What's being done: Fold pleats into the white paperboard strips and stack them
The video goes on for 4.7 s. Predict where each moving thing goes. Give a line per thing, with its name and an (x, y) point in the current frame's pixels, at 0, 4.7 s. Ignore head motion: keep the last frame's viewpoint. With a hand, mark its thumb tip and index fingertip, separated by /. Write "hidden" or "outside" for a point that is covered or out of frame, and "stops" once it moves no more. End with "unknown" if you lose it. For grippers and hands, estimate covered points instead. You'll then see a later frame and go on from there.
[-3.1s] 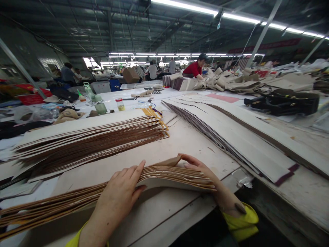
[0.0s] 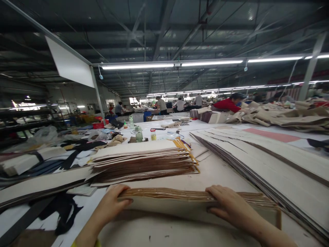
bundle of white paperboard strips with brown edges: (185, 203) (211, 242)
left hand: (128, 198)/(129, 189) (213, 241)/(195, 217)
right hand: (212, 207)/(206, 195) outside/(226, 229)

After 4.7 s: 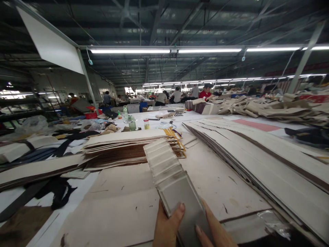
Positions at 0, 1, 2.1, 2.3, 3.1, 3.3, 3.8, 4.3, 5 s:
bundle of white paperboard strips with brown edges: (182, 206) (162, 193) (164, 193) (164, 193) (165, 193) stops
left hand: (181, 204)/(173, 190) (87, 203)/(88, 196) (95, 194)/(101, 190) (96, 191)/(99, 186) (103, 188)/(100, 194) (104, 188)/(101, 192) (101, 187)/(103, 185) (119, 206)/(123, 194) (116, 204)/(125, 197)
right hand: (201, 227)/(197, 197) (168, 184)/(169, 179) (174, 205)/(166, 181) (172, 204)/(166, 181) (174, 205)/(168, 181) stops

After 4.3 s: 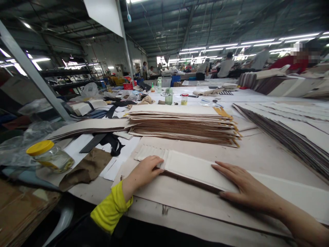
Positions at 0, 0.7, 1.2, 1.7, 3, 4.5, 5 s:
bundle of white paperboard strips with brown edges: (216, 178) (217, 178) (217, 178) (217, 179) (216, 178) (222, 181) (240, 190)
left hand: (163, 171)/(165, 163) (159, 169)/(167, 165) (162, 170)/(163, 165) (162, 170)/(167, 165) (156, 168)/(162, 167) (203, 173)/(204, 160) unknown
right hand: (222, 193)/(214, 165) (226, 194)/(216, 166) (227, 193)/(217, 166) (227, 193)/(217, 166) (226, 192)/(215, 167) (242, 191)/(236, 173) (258, 208)/(262, 194)

